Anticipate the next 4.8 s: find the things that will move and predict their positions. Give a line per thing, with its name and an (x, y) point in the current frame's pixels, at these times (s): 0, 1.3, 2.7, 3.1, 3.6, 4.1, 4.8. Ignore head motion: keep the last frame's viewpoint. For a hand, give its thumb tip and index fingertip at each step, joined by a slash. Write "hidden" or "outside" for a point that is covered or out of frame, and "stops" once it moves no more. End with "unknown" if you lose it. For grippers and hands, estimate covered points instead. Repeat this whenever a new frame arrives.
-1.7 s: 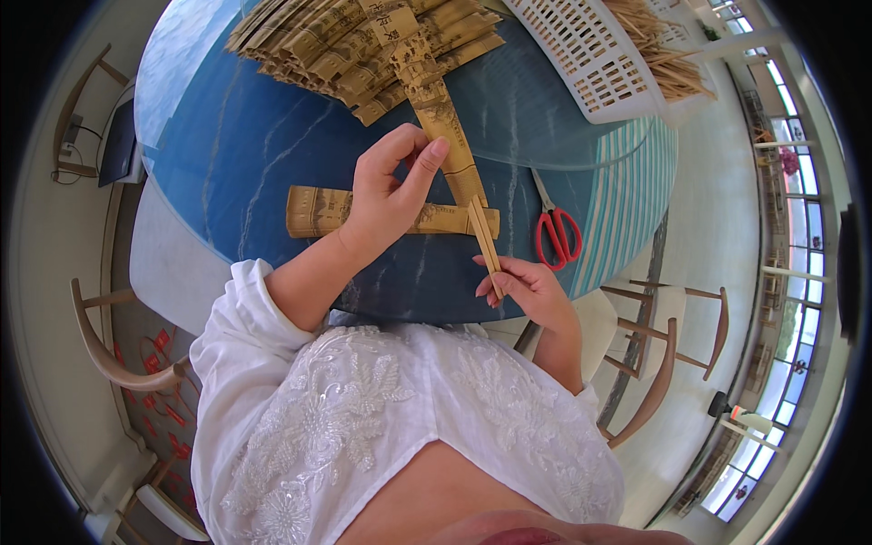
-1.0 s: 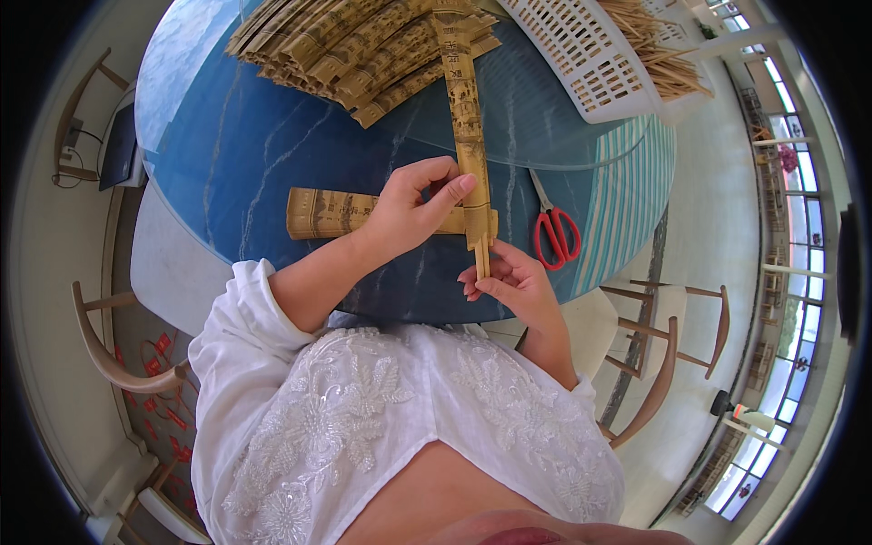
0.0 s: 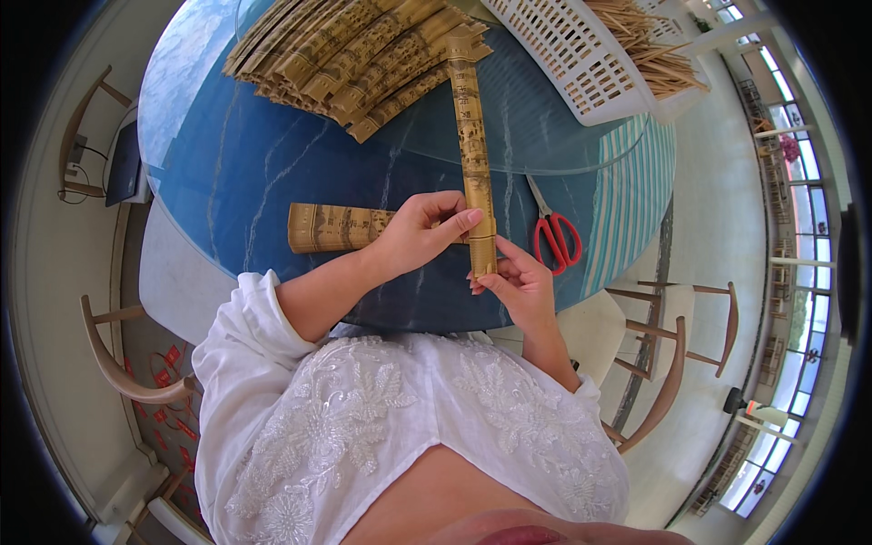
bamboo-print paper chopstick sleeve: (473, 147) (466, 210) hidden hidden hidden hidden hidden
left hand: (478, 210)/(470, 231) (367, 170)/(379, 178) (388, 148)/(384, 110) (422, 250)/(437, 214) (424, 252)/(437, 220) (423, 252)/(435, 217) (439, 219)/(438, 181)
right hand: (480, 278)/(486, 231) (567, 242)/(560, 223) (597, 207)/(603, 183) (624, 39)/(626, 28) (580, 53)/(572, 49) (584, 55)/(579, 52) (697, 20)/(691, 0)

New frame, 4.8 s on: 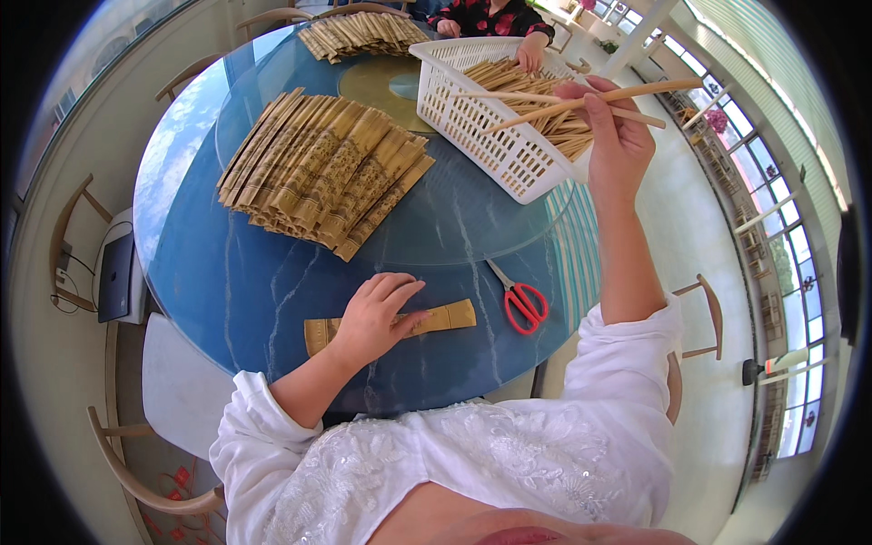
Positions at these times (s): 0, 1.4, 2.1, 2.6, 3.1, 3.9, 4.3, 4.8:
bamboo-print paper chopstick sleeve: (413, 322) (413, 322) (413, 322) (413, 322) (413, 322) (398, 324) stops
pair of wooden chopsticks: (575, 104) (442, 333) (447, 330) (479, 349) (542, 320) (538, 315) (537, 312) (538, 307)
left hand: (426, 314)/(419, 284) (418, 378)/(426, 374) (422, 381)/(428, 373) (440, 392)/(442, 391) (454, 330)/(459, 318) (460, 325)/(459, 318) (458, 322)/(455, 316) (456, 318)/(454, 313)
right hand: (583, 97)/(577, 80) (447, 283)/(449, 292) (465, 272)/(460, 283) (519, 298)/(507, 303) (597, 301)/(586, 300) (593, 300)/(583, 300) (591, 296)/(581, 297) (589, 290)/(578, 291)

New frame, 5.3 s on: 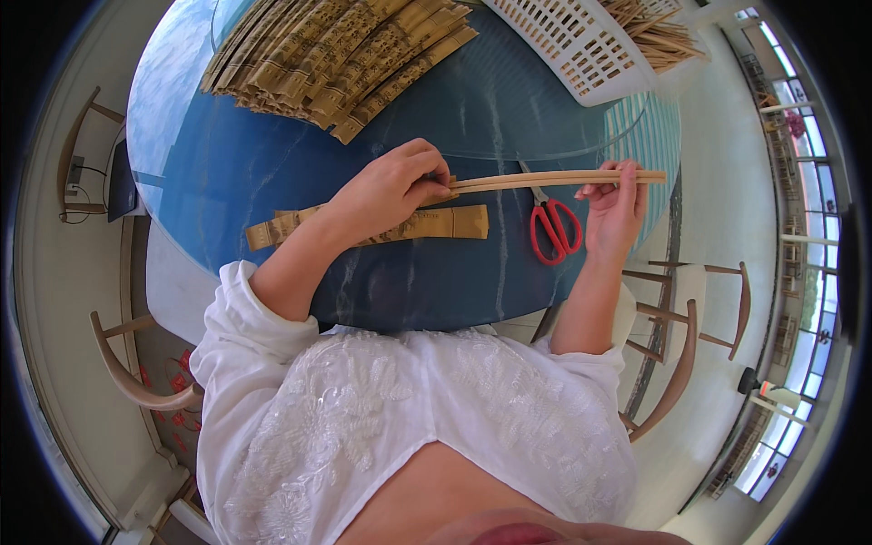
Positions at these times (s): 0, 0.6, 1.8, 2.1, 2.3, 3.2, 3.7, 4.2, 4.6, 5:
bamboo-print paper chopstick sleeve: (324, 218) (293, 224) (356, 136) (365, 148) (335, 151) (333, 128) (336, 135) (372, 121) (382, 117) (392, 122)
pair of wooden chopsticks: (561, 177) (530, 151) (521, 131) (504, 134) (493, 133) (490, 119) (492, 145) (515, 146) (525, 152) hidden
left hand: (443, 190)/(440, 183) (430, 174)/(431, 159) (430, 146)/(443, 159) (433, 152)/(444, 157) (430, 150)/(442, 156) (402, 128)/(413, 136) (426, 148)/(435, 153) (416, 141)/(419, 158) (409, 133)/(406, 157) (421, 142)/(425, 156)
right hand: (633, 168)/(617, 165) (601, 128)/(585, 130) (598, 131)/(582, 130) (578, 128)/(563, 128) (566, 129)/(551, 128) (584, 130)/(575, 125) (524, 148)/(517, 144) (529, 148)/(523, 148) (531, 152)/(528, 148) (537, 173)/(518, 142)

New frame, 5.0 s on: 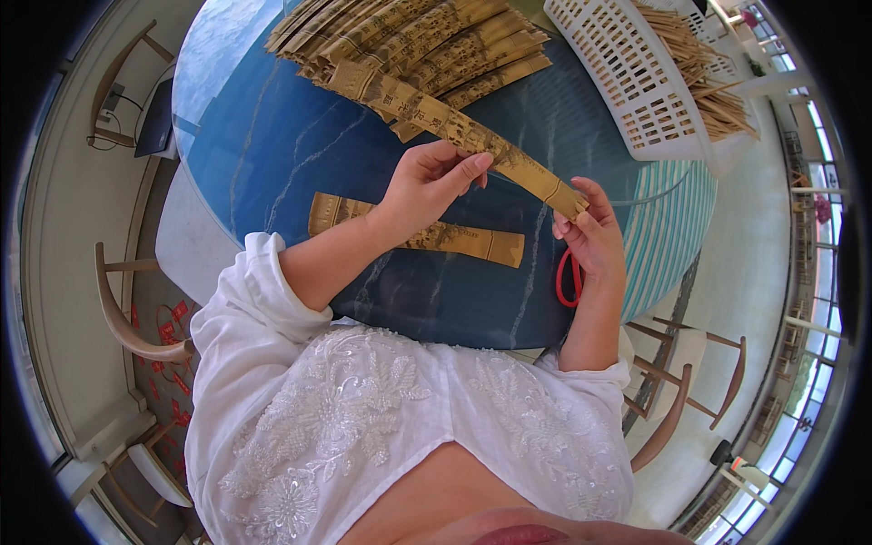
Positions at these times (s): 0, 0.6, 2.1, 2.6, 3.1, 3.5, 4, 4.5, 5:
bamboo-print paper chopstick sleeve: (465, 134) (468, 132) (505, 68) (413, 27) hidden hidden hidden hidden hidden
left hand: (481, 159)/(481, 173) (485, 163)/(486, 178) (386, 83)/(397, 87) (346, 62)/(348, 66) (316, 60)/(323, 72) (465, 179)/(458, 164) (462, 256)/(465, 224) (460, 257)/(461, 226) (462, 253)/(459, 229)
right hand: (583, 216)/(570, 181) (578, 226)/(560, 195) (648, 183)/(630, 162) (634, 181)/(618, 160) (627, 179)/(609, 161) (646, 171)/(633, 151) (685, 107)/(681, 100) (673, 122)/(668, 118) (674, 123)/(671, 119)

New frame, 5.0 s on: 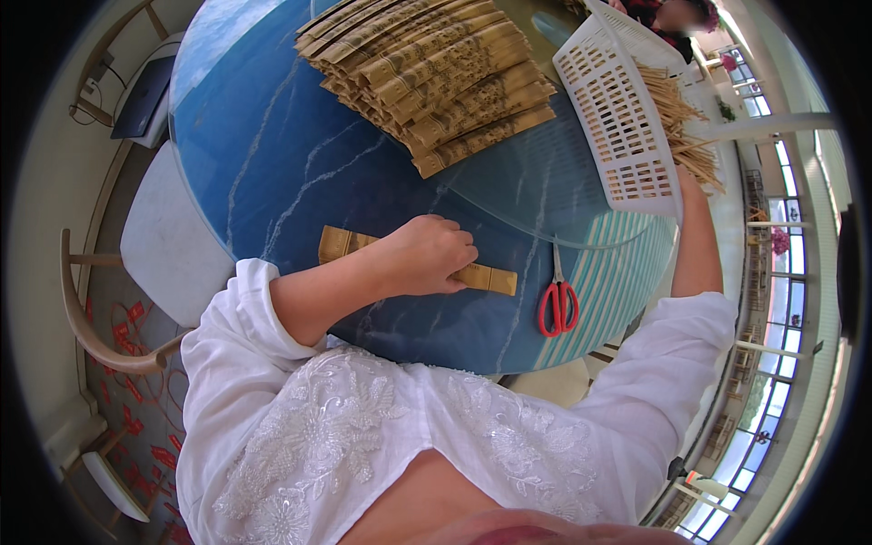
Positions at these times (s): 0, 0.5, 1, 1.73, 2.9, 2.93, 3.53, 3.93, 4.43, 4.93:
pair of wooden chopsticks: hidden hidden hidden (730, 176) (541, 257) (542, 257) (618, 311) (589, 305) (586, 306) (581, 302)
left hand: (458, 285)/(457, 263) (460, 282)/(461, 260) (461, 281)/(462, 260) (460, 280)/(461, 258) (490, 251)/(508, 244) (490, 252)/(509, 245) (482, 289)/(505, 272) (482, 294)/(502, 280) (487, 287)/(500, 277) (486, 286)/(491, 278)
right hand: (648, 174)/(644, 169) (650, 172)/(649, 166) (651, 169)/(654, 163) (700, 162)/(699, 161) (556, 269)/(564, 246) (561, 270)/(570, 248) (650, 319)/(635, 309) (616, 307)/(602, 302) (610, 306)/(594, 299) (602, 302)/(586, 295)

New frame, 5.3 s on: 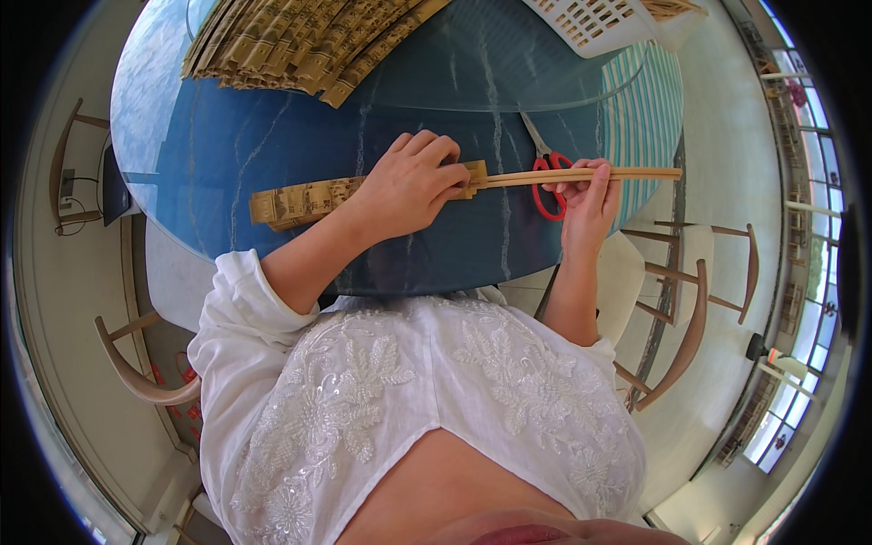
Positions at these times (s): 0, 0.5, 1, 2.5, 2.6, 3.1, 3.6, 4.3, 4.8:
bamboo-print paper chopstick sleeve: (352, 193) (349, 200) (339, 202) (356, 225) (357, 230) (420, 200) (435, 205) (436, 203) (443, 198)
pair of wooden chopsticks: (583, 174) (583, 176) (574, 173) (555, 190) (536, 195) (594, 183) (616, 190) (603, 178) (600, 171)
left hand: (456, 191)/(461, 181) (458, 189)/(457, 180) (458, 180)/(455, 174) (425, 206)/(427, 203) (430, 211)/(430, 210) (425, 179)/(424, 180) (428, 201)/(430, 204) stops
right hand: (605, 167)/(586, 163) (604, 169)/(586, 163) (603, 167)/(584, 162) (643, 180)/(630, 172) (626, 177)/(615, 174) (651, 178)/(643, 177) (662, 185)/(654, 186) (630, 174)/(623, 175) (598, 179)/(602, 159)

